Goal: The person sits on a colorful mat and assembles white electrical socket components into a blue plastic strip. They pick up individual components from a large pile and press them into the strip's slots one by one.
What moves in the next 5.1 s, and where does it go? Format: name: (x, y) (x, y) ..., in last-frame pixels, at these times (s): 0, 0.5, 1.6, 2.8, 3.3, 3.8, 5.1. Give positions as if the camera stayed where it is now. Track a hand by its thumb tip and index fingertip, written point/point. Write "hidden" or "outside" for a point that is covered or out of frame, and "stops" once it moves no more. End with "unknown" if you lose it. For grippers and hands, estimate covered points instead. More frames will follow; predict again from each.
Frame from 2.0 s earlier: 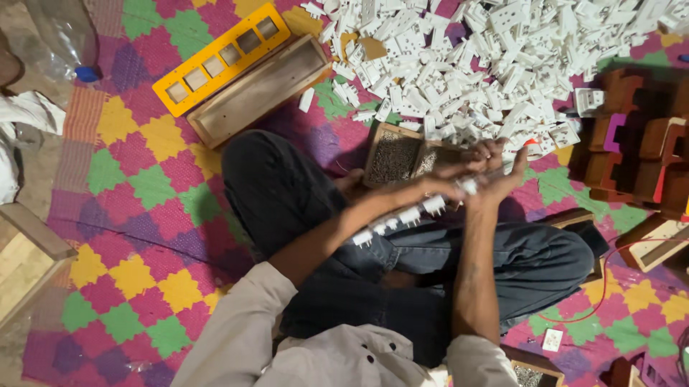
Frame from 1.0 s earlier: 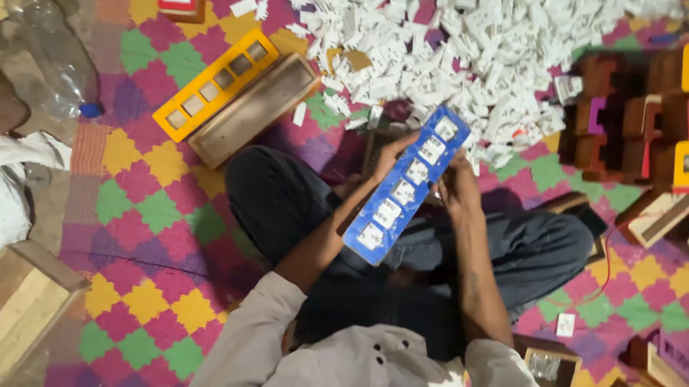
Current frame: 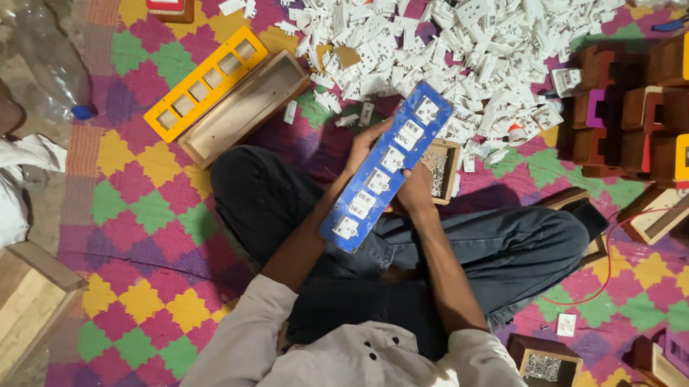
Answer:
left hand: (387, 122)/(408, 119) (396, 124)/(418, 135) (395, 119)/(412, 130) (390, 116)/(411, 124) (388, 116)/(408, 123) stops
right hand: (397, 165)/(396, 163) (436, 135)/(436, 126) (412, 165)/(414, 155) (427, 134)/(438, 129) (424, 134)/(430, 125) stops

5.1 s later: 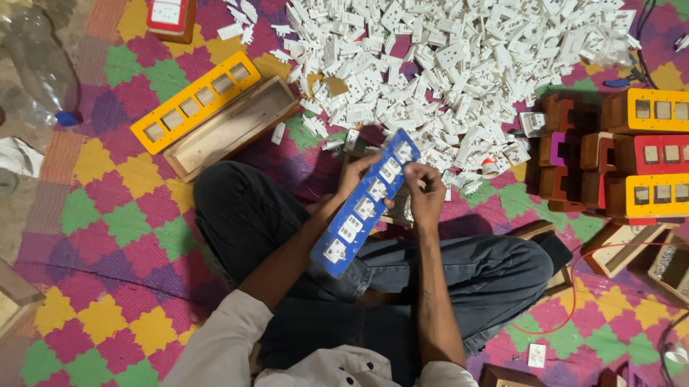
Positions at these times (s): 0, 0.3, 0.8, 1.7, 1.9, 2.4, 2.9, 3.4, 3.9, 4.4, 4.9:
blue switchboard plate with white sockets: (366, 203) (373, 223) (362, 139) (372, 119) (379, 123) (386, 121) stops
left hand: (378, 155)/(393, 165) (399, 179)/(412, 194) (347, 141)/(382, 151) (382, 169)/(381, 160) (390, 173)/(388, 164) (396, 175)/(393, 161) stops
right hand: (411, 169)/(412, 167) (447, 163)/(429, 167) (428, 167)/(415, 165) (377, 188)/(380, 180) (389, 189)/(383, 180) (400, 190)/(393, 183) (400, 189)/(391, 188) (399, 190)/(390, 187) (401, 189)/(391, 188) (405, 187)/(396, 183) (404, 186)/(396, 185)

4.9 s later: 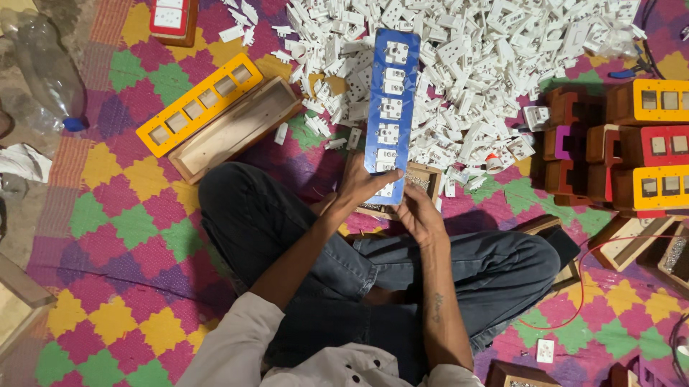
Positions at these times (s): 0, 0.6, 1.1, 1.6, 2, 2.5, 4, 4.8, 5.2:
blue switchboard plate with white sockets: (390, 118) (389, 120) (385, 119) (388, 116) (387, 117) (382, 117) (381, 114) (361, 125) (362, 123)
left hand: (399, 172)/(396, 159) (399, 172)/(397, 161) (398, 171)/(395, 158) (397, 170)/(395, 157) (398, 171)/(395, 156) (398, 168)/(396, 158) (387, 167)/(381, 158) (376, 162)/(374, 154) (376, 162)/(376, 154)
right hand: (405, 183)/(397, 182) (407, 184)/(400, 180) (407, 183)/(399, 179) (401, 188)/(394, 188) (396, 188)/(390, 189) (411, 182)/(411, 192) (392, 190)/(389, 183) (379, 189)/(384, 180) (378, 191)/(385, 180)

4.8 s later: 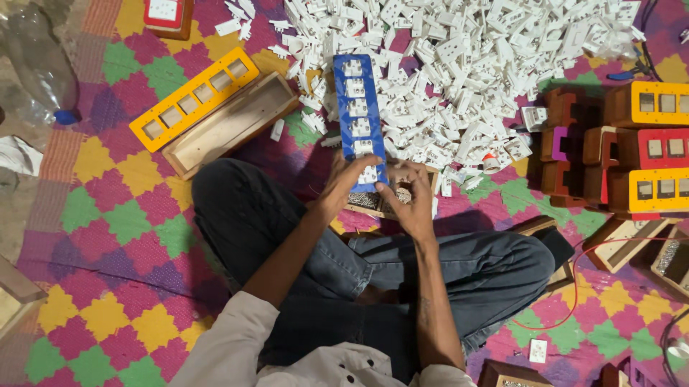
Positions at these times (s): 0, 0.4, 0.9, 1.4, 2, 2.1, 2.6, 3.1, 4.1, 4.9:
blue switchboard plate with white sockets: (360, 123) (361, 120) (346, 104) (367, 118) (387, 121) (386, 119) (393, 120) (404, 128) (419, 126) (416, 124)
left hand: (375, 160)/(373, 152) (375, 160)/(375, 151) (371, 157)/(365, 146) (380, 168)/(379, 155) (391, 177)/(391, 162) (392, 175)/(391, 160) (390, 177)/(390, 164) (394, 185)/(396, 171) (403, 190)/(402, 164) (398, 188)/(397, 166)
right hand: (377, 188)/(383, 178) (377, 189)/(384, 178) (364, 196)/(371, 190) (383, 185)/(375, 182) (387, 186)/(380, 189) (389, 185)/(382, 189) (398, 181)/(390, 180) (402, 181)/(391, 176) (412, 173)/(402, 192) (410, 174)/(402, 180)

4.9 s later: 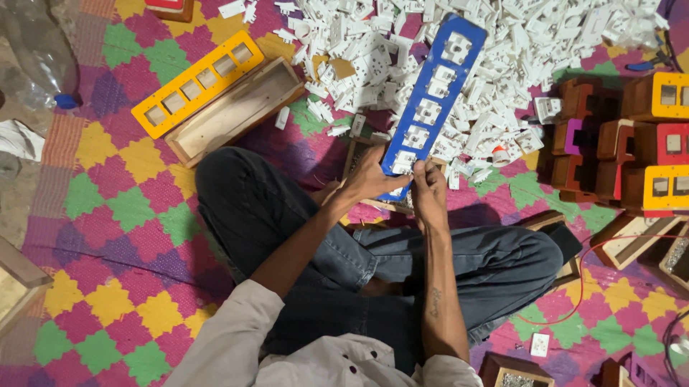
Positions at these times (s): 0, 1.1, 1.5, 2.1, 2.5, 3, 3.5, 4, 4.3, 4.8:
blue switchboard plate with white sockets: (428, 110) (392, 115) (399, 121) (397, 121) (387, 120) (387, 102) (384, 104) (423, 130) (419, 126) (420, 122)
left hand: (408, 177)/(408, 153) (394, 159)/(398, 146) (400, 167)/(396, 148) (396, 164)/(395, 150) (386, 156)/(388, 153) (388, 152)/(384, 135) (404, 157)/(396, 137) (410, 186)/(412, 161) (411, 184)/(412, 161) (409, 183)/(410, 152)
right hand: (420, 162)/(412, 168) (411, 179)/(413, 173) (406, 172)/(410, 159) (403, 170)/(410, 155) (395, 172)/(404, 167) (408, 162)/(407, 161) (380, 182)/(382, 178) (412, 172)/(405, 164) (414, 173)/(403, 168) (421, 165)/(413, 173)

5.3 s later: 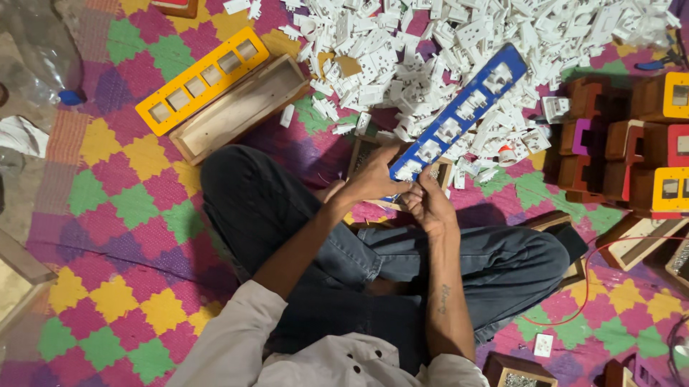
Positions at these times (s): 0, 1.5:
blue switchboard plate with white sockets: (452, 125) (395, 115)
left hand: (411, 185)/(412, 148) (398, 167)/(398, 146)
right hand: (428, 165)/(418, 174) (411, 179)/(410, 167)

